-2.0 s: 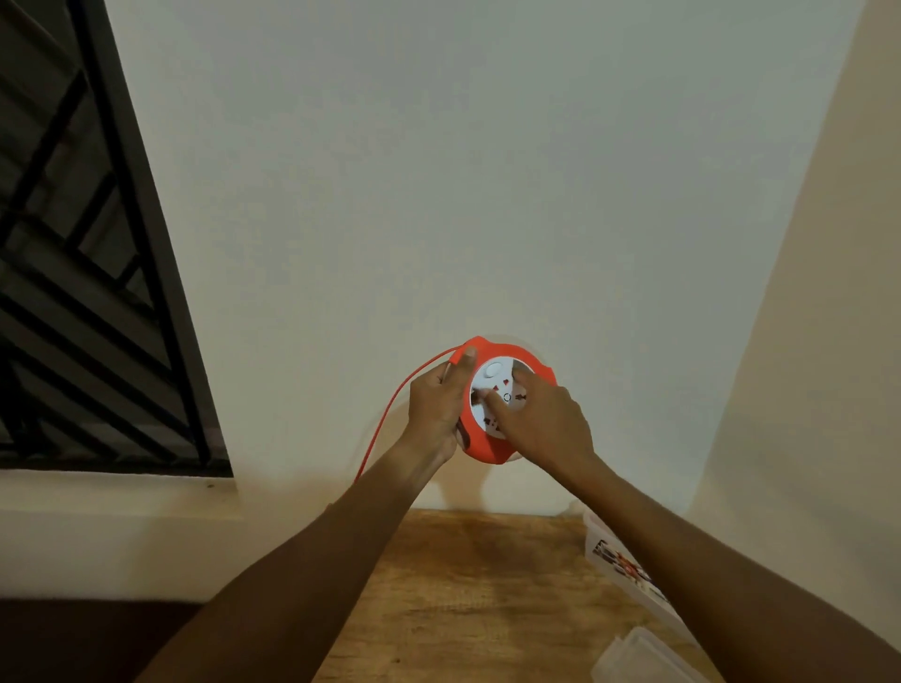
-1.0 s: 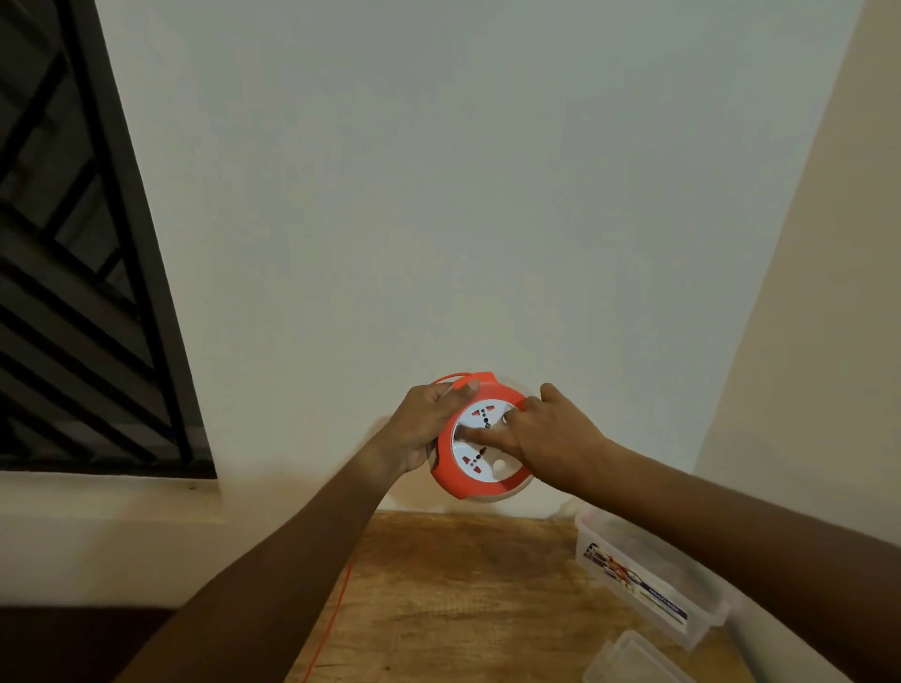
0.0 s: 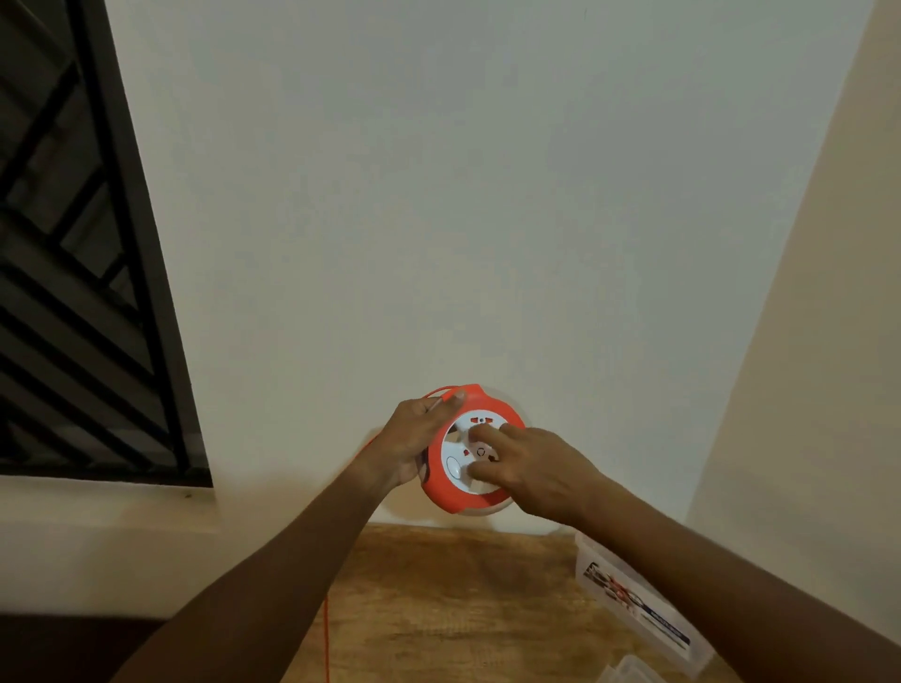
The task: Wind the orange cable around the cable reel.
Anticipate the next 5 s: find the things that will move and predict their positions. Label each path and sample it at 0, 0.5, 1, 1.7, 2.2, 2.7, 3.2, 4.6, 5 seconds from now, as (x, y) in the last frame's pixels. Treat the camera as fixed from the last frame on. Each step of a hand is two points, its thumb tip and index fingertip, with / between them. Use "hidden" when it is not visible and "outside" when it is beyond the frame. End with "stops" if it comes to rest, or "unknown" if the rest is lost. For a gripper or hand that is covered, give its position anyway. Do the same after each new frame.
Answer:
orange and white cable reel: (476, 449) (469, 466) (471, 447) (488, 443) (471, 423) (468, 412) (470, 407) (465, 442) (470, 456)
left hand: (465, 392)/(468, 406) (484, 406)/(482, 416) (472, 386)/(477, 399) (464, 391)/(473, 402) (455, 365)/(459, 388) (463, 352)/(468, 368) (448, 345)/(456, 358) (459, 378)/(464, 396) (478, 390)/(480, 409)
right hand: (511, 497)/(474, 467) (510, 511)/(464, 488) (488, 484)/(443, 442) (488, 445)/(500, 413) (515, 450)/(486, 441) (506, 457)/(455, 422) (479, 435)/(443, 378) (521, 472)/(468, 461) (531, 493)/(469, 471)

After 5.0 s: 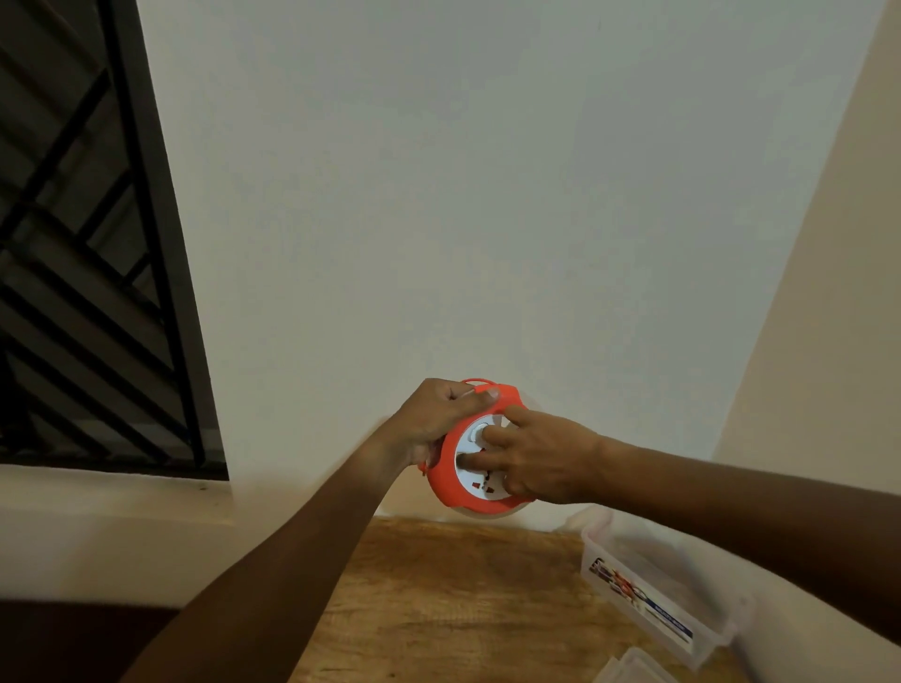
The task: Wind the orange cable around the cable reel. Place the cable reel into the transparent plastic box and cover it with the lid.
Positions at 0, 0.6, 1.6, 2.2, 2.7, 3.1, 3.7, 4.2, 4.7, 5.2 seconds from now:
orange and white cable reel: (483, 451) (482, 446) (491, 405) (474, 431) (402, 550) (377, 582) (374, 592) stops
transparent plastic lid: (636, 670) (636, 670) (636, 670) (636, 670) (636, 670) (636, 670) (636, 670) (636, 670) (636, 670) outside
left hand: (492, 388)/(493, 406) (498, 377)/(498, 401) (467, 347)/(479, 357) (446, 378)/(459, 394) (376, 518)/(387, 522) (358, 558)/(353, 546) (350, 590)/(344, 569) (444, 551)/(449, 534) (600, 510)/(582, 500) (598, 546)/(578, 528)
right hand: (542, 487)/(482, 465) (536, 479)/(482, 462) (478, 452)/(461, 404) (505, 439)/(510, 435) (436, 556)/(439, 554) (412, 591)/(414, 582) (407, 602)/(406, 604) (517, 675)/(524, 649) outside outside

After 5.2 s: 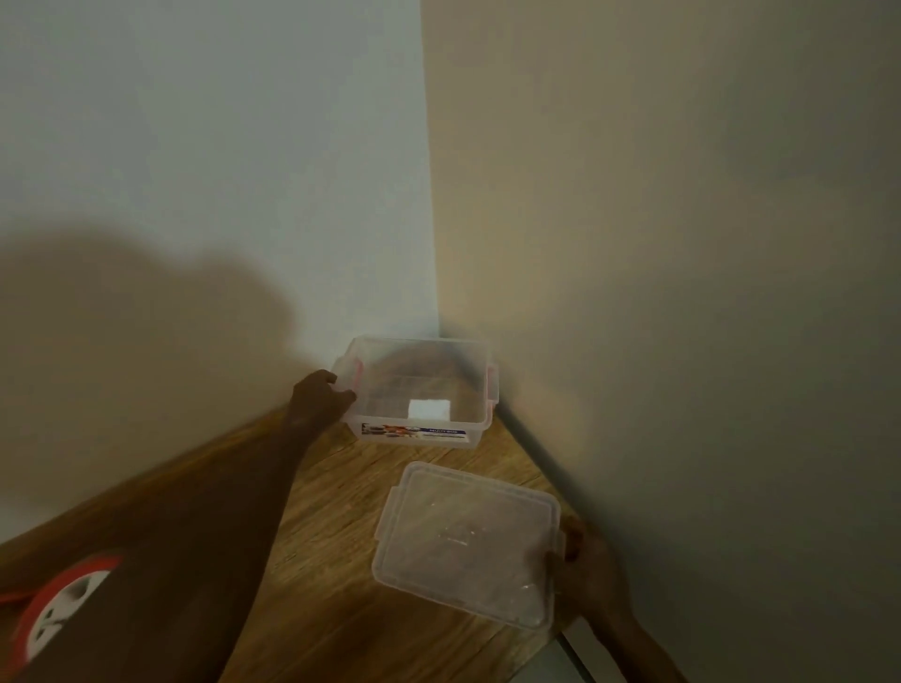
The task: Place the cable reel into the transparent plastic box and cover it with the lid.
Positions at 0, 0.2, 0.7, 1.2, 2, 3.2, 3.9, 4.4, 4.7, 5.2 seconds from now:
orange and white cable reel: (73, 617) (73, 617) (73, 617) (73, 617) (73, 617) (71, 653) (137, 475) (267, 462) (277, 485) (283, 484)
transparent plastic box: (418, 393) (399, 399) (229, 489) (231, 513) (270, 488) stops
transparent plastic lid: (469, 544) (441, 555) outside outside (326, 642) (325, 615) stops
left hand: (355, 394)/(333, 382) (328, 410)/(315, 420) (144, 538)/(141, 533) (164, 558)/(159, 550) (194, 545)/(180, 543) (45, 608)/(55, 611) (73, 438)/(78, 454) (214, 435)/(232, 447) (230, 464)/(243, 460) (258, 476)/(249, 464)
right hand: (539, 548)/(552, 547) (527, 544)/(518, 539) (391, 569)/(380, 579) (385, 582)/(366, 578) (399, 549)/(402, 558) (90, 666)/(127, 625) (168, 474)/(198, 436) (293, 461)/(306, 428) (293, 466)/(303, 443) (304, 463)/(304, 446)

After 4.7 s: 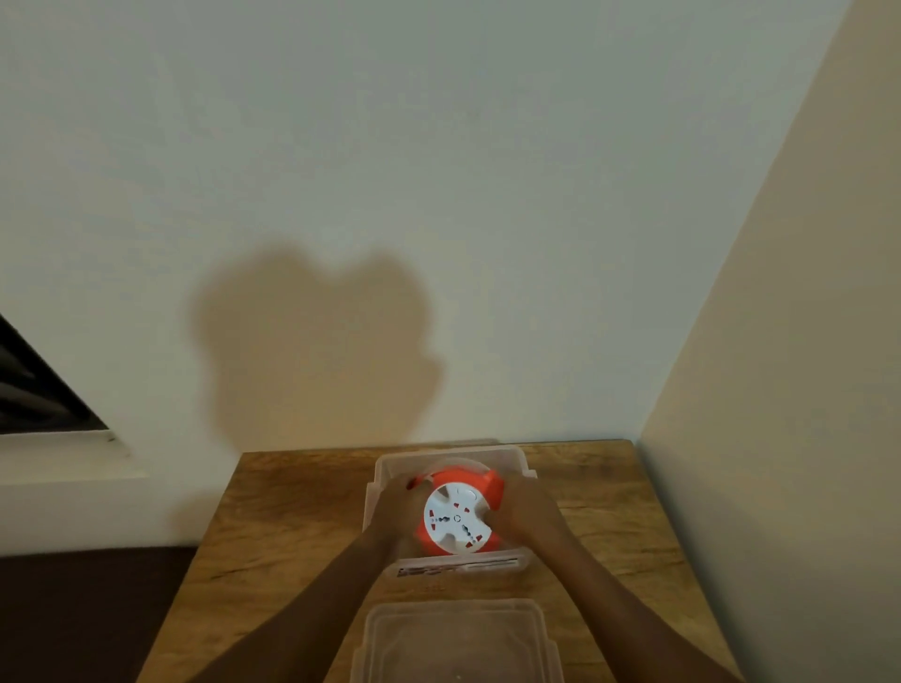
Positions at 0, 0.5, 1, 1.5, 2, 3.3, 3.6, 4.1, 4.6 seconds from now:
transparent plastic lid: (456, 656) (456, 656) (456, 656) (456, 656) outside (460, 462) (462, 437) (458, 489) (450, 511)
left hand: (432, 477)/(440, 478) (445, 498)/(440, 482) (447, 491)/(434, 500) (368, 569)/(353, 562) (364, 665)/(360, 668) (352, 446)/(379, 466) (342, 430)/(359, 430) (374, 497)/(376, 481) (360, 528)/(363, 506)
right hand: (479, 506)/(491, 489) (484, 507)/(488, 491) (487, 511)/(487, 486) (558, 618)/(556, 598) outside/(543, 682) (561, 452)/(550, 456) (572, 434)/(558, 450) (544, 483)/(536, 485) (529, 541)/(530, 513)

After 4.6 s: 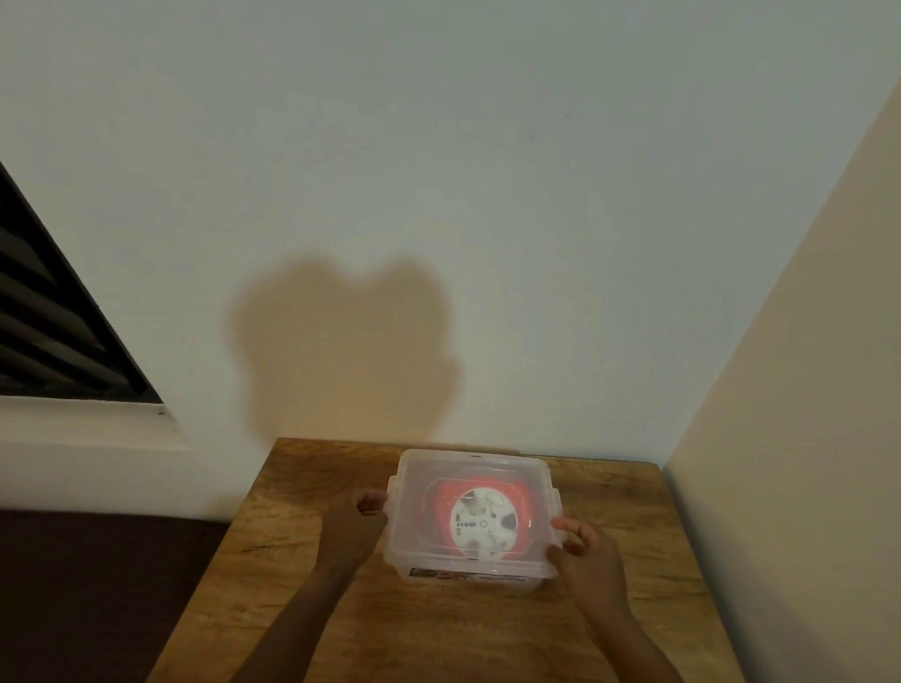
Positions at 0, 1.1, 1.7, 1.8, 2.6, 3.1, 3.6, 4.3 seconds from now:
left hand: (385, 518)/(389, 498) (394, 533)/(398, 541) (395, 480)/(411, 500) (394, 482)/(412, 500) (399, 484)/(420, 498) (382, 493)/(403, 506) (397, 503)/(410, 511) (398, 511)/(399, 488)
right hand: (547, 550)/(550, 523) (400, 500)/(402, 459) (560, 512)/(556, 518) (561, 517)/(556, 530) (566, 502)/(545, 527) (559, 512)/(556, 510) (545, 526)/(564, 500) (546, 524)/(562, 498)

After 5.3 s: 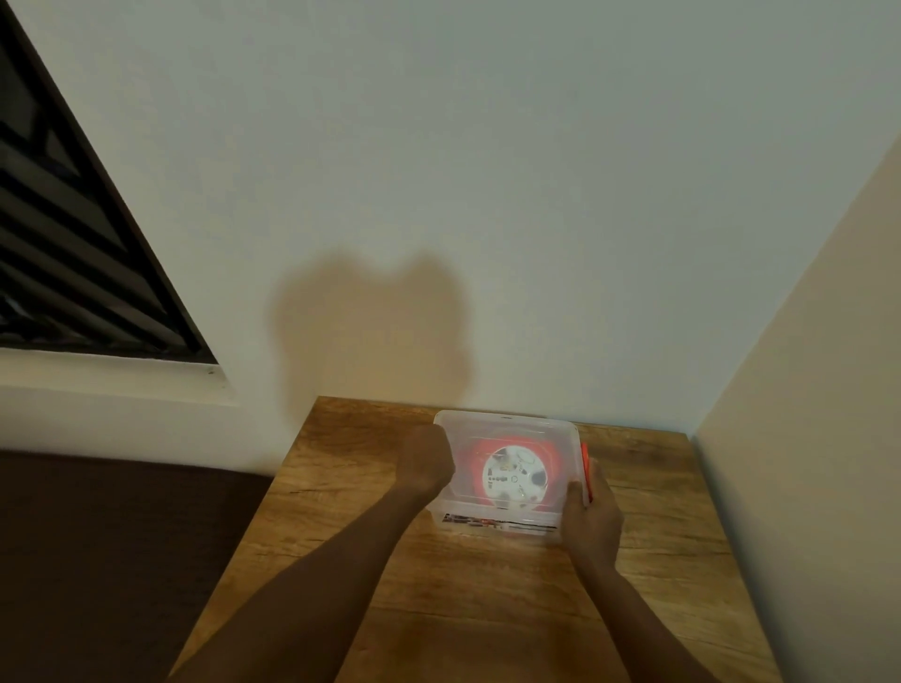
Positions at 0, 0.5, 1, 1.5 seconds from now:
orange and white cable reel: (514, 473) (515, 474) (600, 448) (660, 440)
transparent plastic box: (507, 477) (504, 477) (590, 457) (648, 447)
transparent plastic lid: (507, 466) (503, 466) (595, 436) (654, 427)
left hand: (440, 453)/(440, 447) (422, 448)/(430, 453) (504, 419)/(506, 408) (566, 415)/(571, 404)
right hand: (574, 477)/(593, 458) (580, 470)/(586, 455) (680, 446)/(677, 450) (737, 437)/(735, 429)

